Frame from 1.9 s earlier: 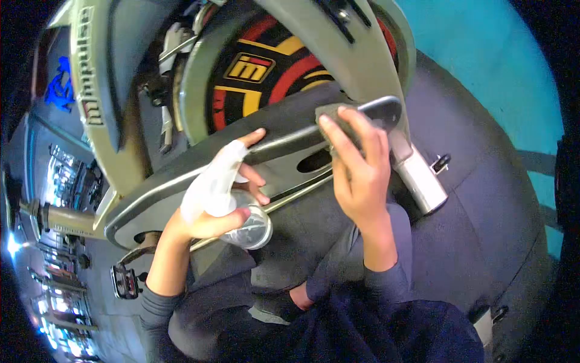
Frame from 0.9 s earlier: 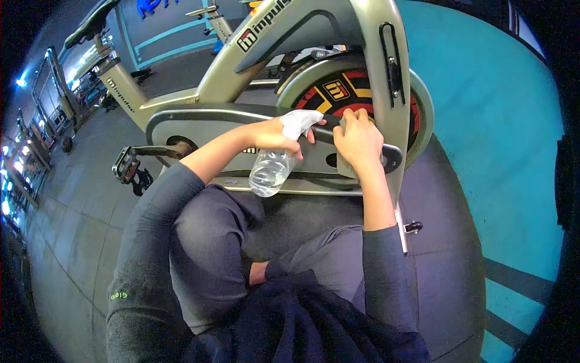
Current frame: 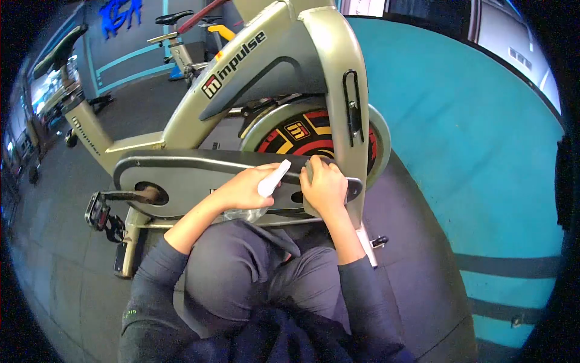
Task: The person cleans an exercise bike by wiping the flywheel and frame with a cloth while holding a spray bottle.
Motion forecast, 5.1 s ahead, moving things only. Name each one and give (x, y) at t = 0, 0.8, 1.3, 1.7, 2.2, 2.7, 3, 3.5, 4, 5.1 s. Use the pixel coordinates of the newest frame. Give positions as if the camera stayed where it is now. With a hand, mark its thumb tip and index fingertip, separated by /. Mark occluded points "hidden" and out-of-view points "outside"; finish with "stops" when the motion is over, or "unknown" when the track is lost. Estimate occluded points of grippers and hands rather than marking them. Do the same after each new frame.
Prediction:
clear spray bottle with white trigger: (260, 193) (255, 200) (250, 200) (236, 183) (301, 212) (303, 220) (295, 205) (283, 214) (290, 219) (211, 169)
gray-green cleaning cloth: (311, 192) (317, 197) (328, 184) (334, 193) (342, 188) (349, 183) (339, 190) (332, 196) (321, 176) (294, 199)
left hand: (270, 202)/(287, 165) (269, 201)/(281, 181) (266, 200)/(279, 186) (256, 191)/(262, 183) (286, 222)/(309, 244) (283, 221)/(306, 250) (276, 209)/(300, 231) (269, 214)/(290, 233) (280, 229)/(306, 237) (196, 191)/(224, 169)
right hand: (304, 170)/(314, 163) (305, 164)/(317, 152) (295, 170)/(320, 157) (304, 186)/(314, 163) (309, 175)/(301, 153) (309, 175)/(304, 157) (301, 173)/(301, 159) (300, 173)/(301, 162) (296, 191)/(305, 158) (281, 188)/(299, 152)

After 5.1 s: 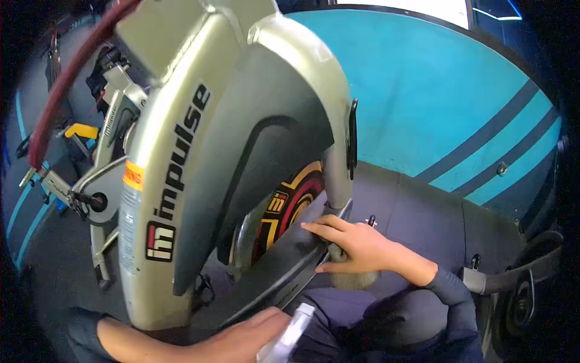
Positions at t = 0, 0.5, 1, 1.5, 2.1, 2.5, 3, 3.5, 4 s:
clear spray bottle with white trigger: (285, 339) (267, 326) (271, 334) (278, 348) (276, 348) (277, 350) (273, 352) stops
gray-green cleaning cloth: (351, 269) (379, 276) (368, 257) (293, 235) (294, 235) (278, 255) (280, 259) (305, 229) (316, 217)
left hand: outside/(305, 326) (274, 344)/(258, 315) (262, 362)/(256, 330) outside/(282, 340) outside/(263, 345) outside/(264, 344) outside/(263, 346) outside/(258, 348) outside/(256, 347)
right hand: (322, 271)/(307, 225) (363, 282)/(344, 247) (357, 259)/(361, 216) (296, 287)/(274, 252) (316, 270)/(281, 242) (298, 283)/(273, 272) (295, 288)/(264, 276) (316, 255)/(294, 241) (337, 239)/(304, 219)

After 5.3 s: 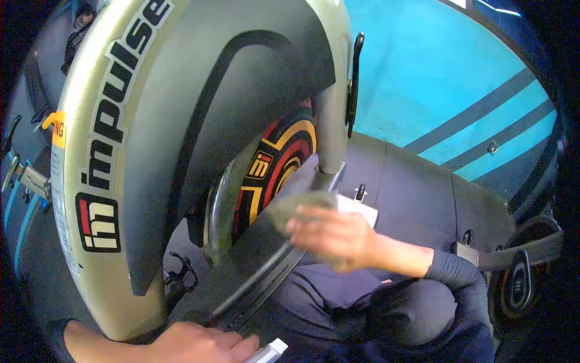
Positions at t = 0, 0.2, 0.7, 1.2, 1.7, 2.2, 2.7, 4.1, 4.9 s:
gray-green cleaning cloth: (304, 216) (271, 244) (261, 263) (286, 230) (311, 190) (295, 207) (307, 215) (295, 222) (266, 249)
right hand: (316, 249)/(295, 237) (293, 273)/(276, 271) (286, 287)/(270, 284) (303, 261)/(279, 256) (325, 231)/(292, 212) (320, 205)/(269, 193) (312, 256)/(290, 195) (285, 269)/(256, 251) (274, 284)/(240, 272)

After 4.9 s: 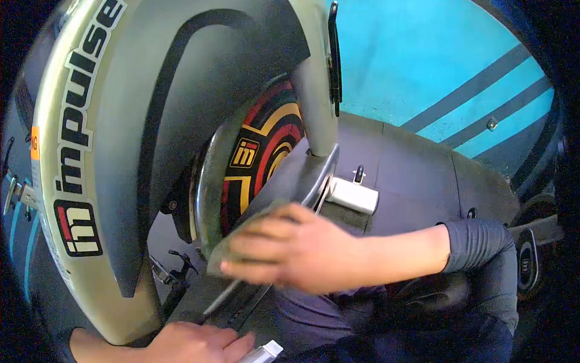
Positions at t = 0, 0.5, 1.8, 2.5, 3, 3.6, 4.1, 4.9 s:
gray-green cleaning cloth: (254, 236) (291, 201) (293, 178) (282, 167) (272, 197) (255, 247) (303, 176) (284, 205)
left hand: outside/(248, 344) outside/(256, 343) outside/(253, 338) outside/(251, 341) outside/(253, 338) (230, 358)/(256, 336) (233, 357)/(258, 335) outside/(253, 339)
right hand: (265, 273)/(228, 262) (271, 250)/(247, 235) (282, 209)/(259, 199) (295, 177)/(284, 169) (276, 228)/(258, 211) (271, 293)/(234, 270) (295, 208)/(274, 194) (292, 242)/(260, 236)

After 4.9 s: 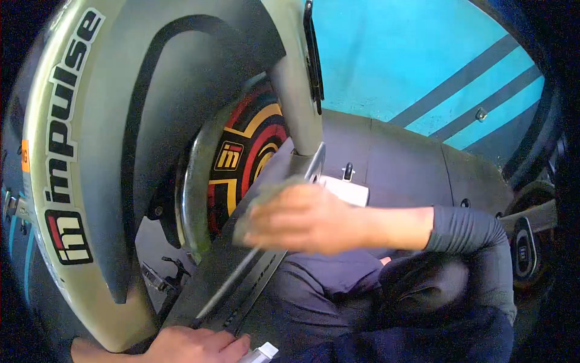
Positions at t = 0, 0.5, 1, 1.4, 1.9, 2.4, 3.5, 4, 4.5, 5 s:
gray-green cleaning cloth: (270, 205) (288, 172) (262, 203) (266, 179) (281, 195) (253, 244) (293, 219) (281, 249) (290, 210) (264, 193)
left hand: outside/(247, 342) outside/(246, 340) (226, 362)/(249, 339) outside/(246, 337) outside/(243, 340) outside/(245, 337) outside/(244, 339) outside/(245, 339) outside/(243, 341) outside/(242, 341)
right hand: (280, 243)/(247, 238) (304, 180)/(278, 168) (272, 211)/(241, 201) (287, 193)/(262, 184) (305, 210)/(275, 208) (272, 285)/(238, 286) (309, 247)/(287, 248) (293, 286)/(264, 283) (303, 245)/(294, 238) (271, 220)/(250, 197)

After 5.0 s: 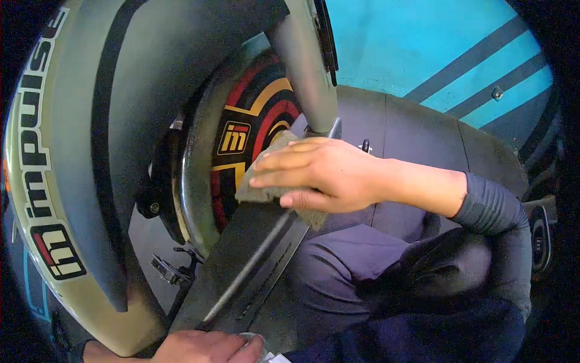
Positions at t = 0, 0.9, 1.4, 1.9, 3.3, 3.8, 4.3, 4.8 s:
clear spray bottle with white trigger: (265, 354) (256, 356) (251, 350) (330, 313) (302, 318) (306, 318) (307, 318) (311, 323)
gray-green cleaning cloth: (276, 177) (294, 161) (262, 211) (251, 213) (256, 203) (269, 199) (288, 151) (287, 174)
left hand: outside/(257, 340) outside/(252, 340) outside/(250, 338) (349, 326)/(362, 276) (332, 330)/(341, 285) (334, 331)/(343, 292) (334, 329)/(340, 292) (330, 337)/(345, 277)
right hand: (286, 207)/(261, 183) (311, 163)/(265, 153) (273, 251)/(237, 238) (281, 241)/(225, 228) (290, 237)/(240, 229) (265, 243)/(231, 241) (306, 169)/(280, 157) (288, 163)/(261, 155)

